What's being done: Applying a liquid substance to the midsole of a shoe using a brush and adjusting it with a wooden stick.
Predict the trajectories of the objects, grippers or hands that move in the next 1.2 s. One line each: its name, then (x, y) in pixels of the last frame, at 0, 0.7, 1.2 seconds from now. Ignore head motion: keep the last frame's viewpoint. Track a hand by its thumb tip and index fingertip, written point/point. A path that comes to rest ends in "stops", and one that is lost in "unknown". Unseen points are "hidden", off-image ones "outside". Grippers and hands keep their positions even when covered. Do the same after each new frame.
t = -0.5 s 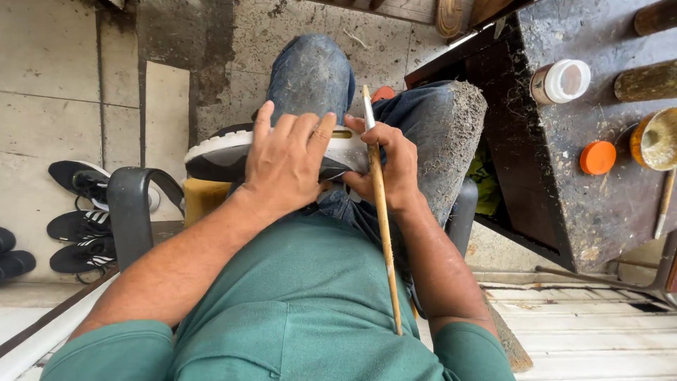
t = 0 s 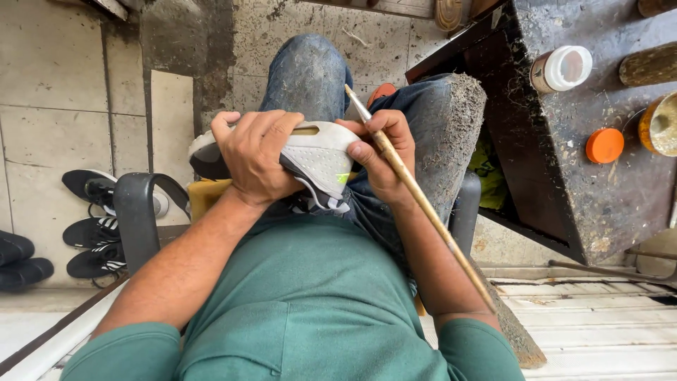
gray and black sneaker with white sole: (294, 157) (292, 117) (292, 146)
long wooden-handled brush: (420, 199) (450, 172) (455, 209)
left hand: (318, 147)/(302, 118) (278, 68)/(284, 56) (301, 125)/(307, 89)
right hand: (350, 145)/(371, 128) (372, 75)/(394, 54) (363, 141)/(375, 117)

